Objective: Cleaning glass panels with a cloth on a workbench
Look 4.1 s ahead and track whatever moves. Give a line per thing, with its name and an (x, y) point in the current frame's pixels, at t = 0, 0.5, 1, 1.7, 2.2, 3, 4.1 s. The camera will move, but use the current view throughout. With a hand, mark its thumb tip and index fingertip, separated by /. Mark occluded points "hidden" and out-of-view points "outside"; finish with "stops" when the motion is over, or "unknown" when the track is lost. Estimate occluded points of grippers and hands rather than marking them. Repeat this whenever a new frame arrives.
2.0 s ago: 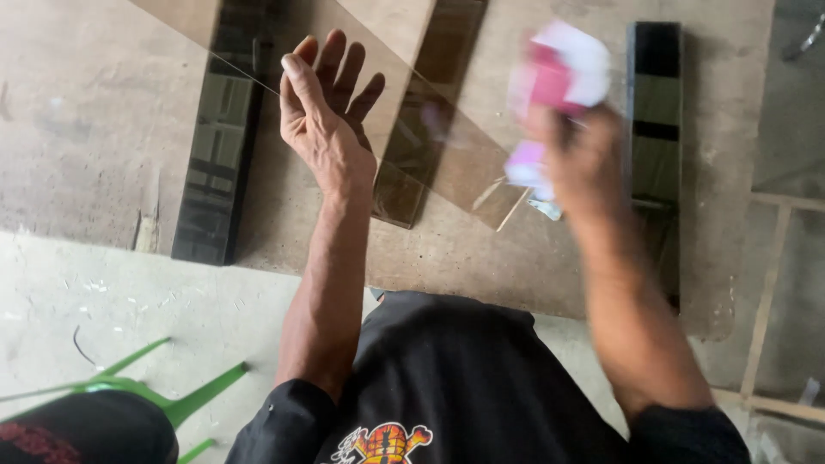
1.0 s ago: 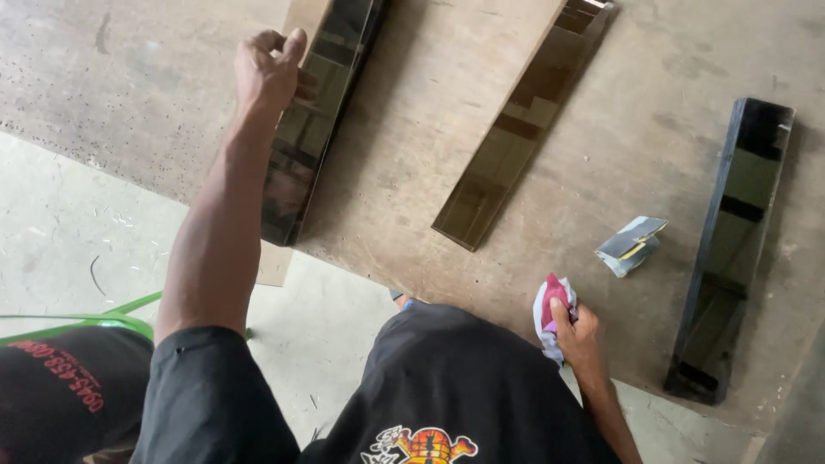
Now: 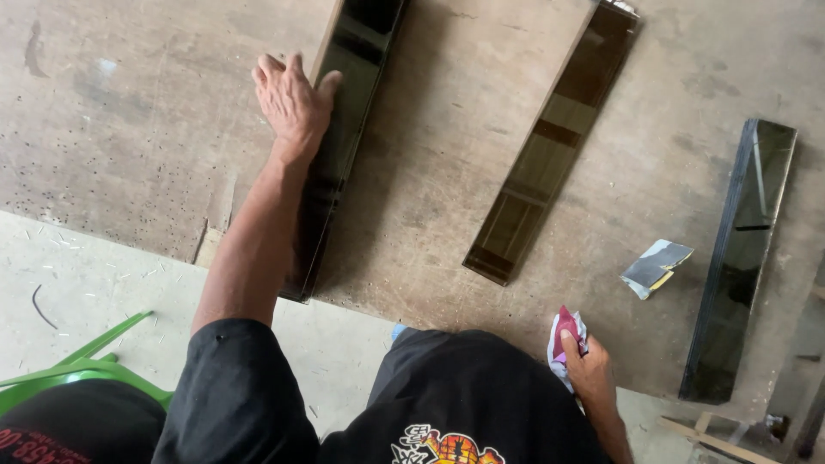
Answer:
pink and white cloth: (565, 342) (573, 346) (702, 396) (716, 406) (679, 399) (812, 247) outside
tinted glass panel: (742, 260) (742, 260) (742, 260) (727, 279) (714, 276) (650, 308) (758, 255)
left hand: (342, 74)/(303, 66) (372, 118)/(314, 74) (581, 235)/(580, 212) (717, 331)/(684, 316) (687, 319)/(652, 316) (587, 350)/(547, 335) (687, 326)/(624, 313)
right hand: (566, 334)/(569, 338) (579, 338)/(583, 351) (709, 391)/(724, 394) (709, 413)/(750, 396) (667, 403)/(699, 387) (794, 256)/(806, 262) outside

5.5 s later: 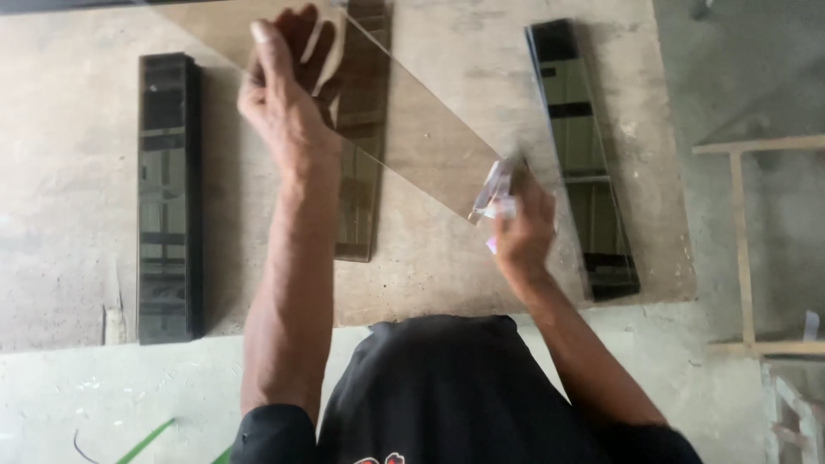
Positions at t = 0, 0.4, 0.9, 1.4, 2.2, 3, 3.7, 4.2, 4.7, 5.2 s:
pink and white cloth: (503, 213) (413, 156) (373, 249) (263, 295) (364, 284) (363, 287) (376, 290) (382, 284) (378, 290) (383, 287)
tinted glass panel: (329, 77) (332, 89) (270, 181) (175, 210) (164, 200) (164, 207) (132, 231) (120, 253) (120, 253) (131, 237)
left hand: (264, 34)/(300, 15) (235, 44)/(260, 22) (224, 118)/(257, 127) (243, 186)/(174, 187) (210, 191)/(158, 184) (207, 196)/(155, 187) (220, 297)/(136, 298) (229, 284)/(159, 325) (237, 308)/(174, 330) (219, 300)/(133, 311)
right hand: (503, 198)/(503, 182) (454, 162)/(453, 152) (368, 251)/(362, 247) (239, 295)/(281, 295) (347, 269)/(372, 279) (345, 276)/(370, 284) (351, 286)/(386, 279) (357, 281)/(378, 276) (353, 284)/(373, 281) (360, 275)/(381, 275)

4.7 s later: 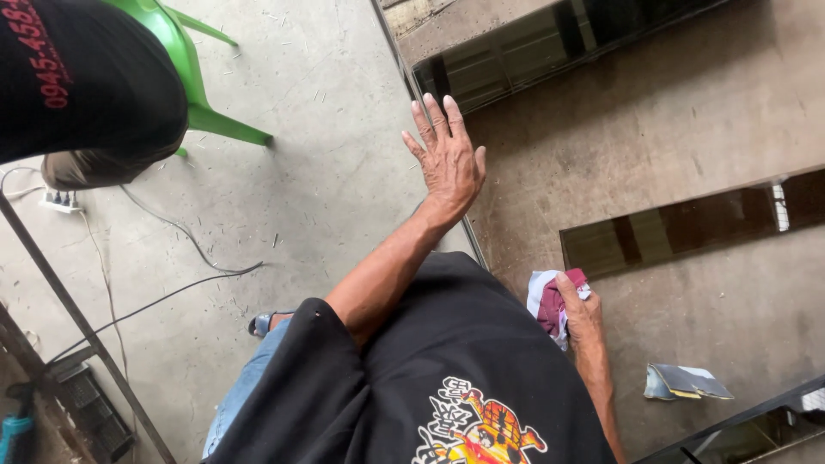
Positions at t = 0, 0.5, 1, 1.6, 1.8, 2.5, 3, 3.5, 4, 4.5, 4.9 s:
pink and white cloth: (553, 303) (552, 301) (549, 299) (602, 150) (604, 157) (669, 272) (639, 359) (606, 440) outside outside outside
tinted glass panel: (567, 36) (586, 30) (601, 20) (666, 46) (683, 59) (759, 216) (713, 229) (715, 224) stops
tinted glass panel: (761, 432) (761, 432) (761, 432) (761, 432) (761, 432) (761, 432) (761, 432) (761, 432) (758, 451) (756, 457) outside
left hand: (482, 155)/(447, 101) (484, 131)/(457, 45) (462, 121)/(452, 44) (510, 171)/(484, 91) (521, 196)/(495, 118) (598, 285)/(601, 224) (568, 277)/(600, 199) (580, 282)/(617, 225) outside/(629, 429) (666, 413)/(630, 400) (626, 383)/(612, 359)
right hand: (554, 277)/(555, 290) (561, 277)/(557, 290) (554, 274)/(551, 296) (626, 105)/(592, 131) (614, 115)/(605, 123) (695, 243)/(679, 252) (667, 334)/(644, 349) (618, 419)/(604, 433) outside outside (704, 459)/(755, 454)

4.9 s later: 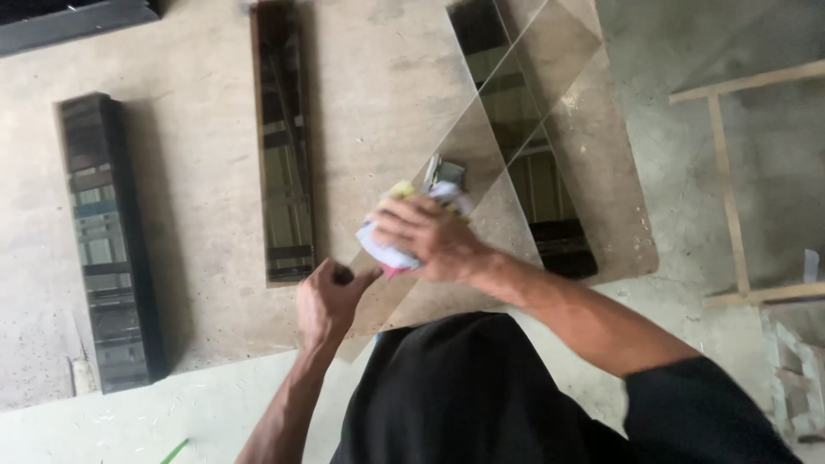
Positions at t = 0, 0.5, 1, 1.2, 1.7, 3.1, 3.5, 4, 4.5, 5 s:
pink and white cloth: (402, 229) (501, 54) (392, 161) (385, 177) (413, 139) (276, 310) (340, 302) (349, 296) (337, 296) (338, 302)
tinted glass panel: (464, 174) (396, 188) (374, 119) (338, 115) (202, 128) (40, 298) (58, 283) (68, 281) (74, 276) (78, 277)
left hand: (371, 275)/(347, 284) (329, 287)/(307, 300) (352, 182)/(319, 167) (324, 121)/(365, 102) (155, 116)/(185, 86) (131, 256)/(40, 266) (137, 261)/(67, 262) (155, 253)/(93, 257) (174, 250)/(105, 250) (178, 250)/(104, 249)
right hand: (389, 260)/(380, 220) (532, 21)/(517, 32) (361, 158)/(368, 139) (363, 180)/(358, 150) (373, 155)/(387, 157) (253, 305)/(281, 307) (321, 293)/(349, 297) (333, 294)/(361, 297) (321, 301)/(356, 298) (326, 307)/(355, 309)

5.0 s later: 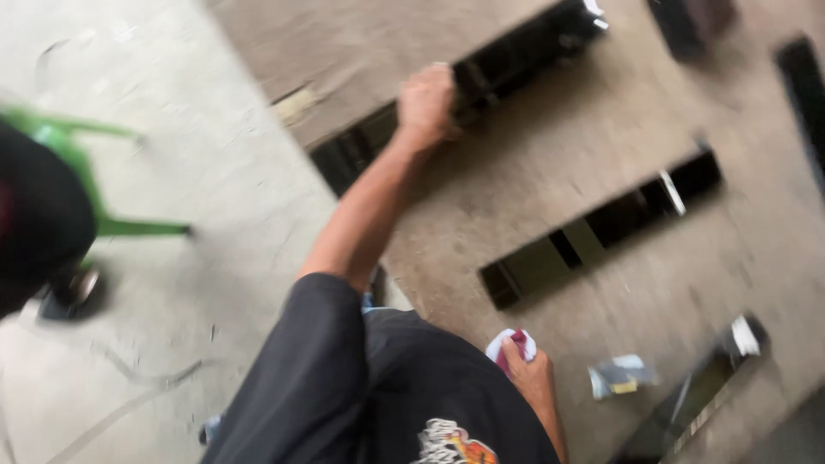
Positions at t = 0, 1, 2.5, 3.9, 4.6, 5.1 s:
pink and white cloth: (511, 348) outside (816, 463) hidden (803, 432) (742, 346)
tinted glass panel: (683, 406) outside outside outside outside outside
left hand: (456, 137)/(439, 66) (601, 443)/(592, 420) (535, 375)/(506, 352) (628, 376)/(589, 354) outside (757, 285)/(746, 267)
right hand: (504, 342)/(508, 364) outside outside/(802, 447) unknown

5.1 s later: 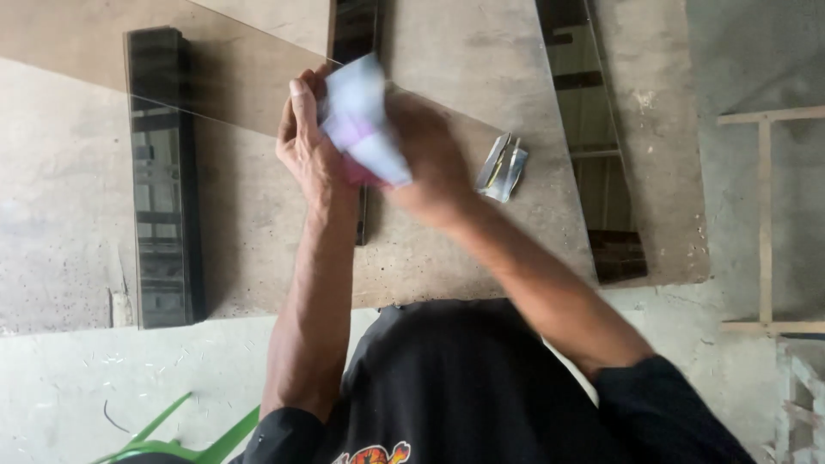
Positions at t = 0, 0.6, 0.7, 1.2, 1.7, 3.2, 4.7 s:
pink and white cloth: (361, 122) (406, 167) (399, 198) (319, 263) (422, 255) (299, 177) (173, 89)
tinted glass panel: (277, 84) (248, 131) (254, 135) (228, 185) (169, 209) (156, 204) (177, 177)
left hand: (292, 89)/(306, 74) (213, 90)/(231, 77) (214, 100)/(229, 92) (276, 195)/(199, 201) (208, 209)/(141, 201) (198, 220)/(114, 219) (143, 60)/(143, 68)
right hand: (374, 143)/(384, 135) (425, 159)/(401, 176) (388, 220)/(408, 211) (296, 274)/(321, 261) (406, 255)/(419, 256) (289, 185)/(287, 176) (158, 94)/(180, 102)

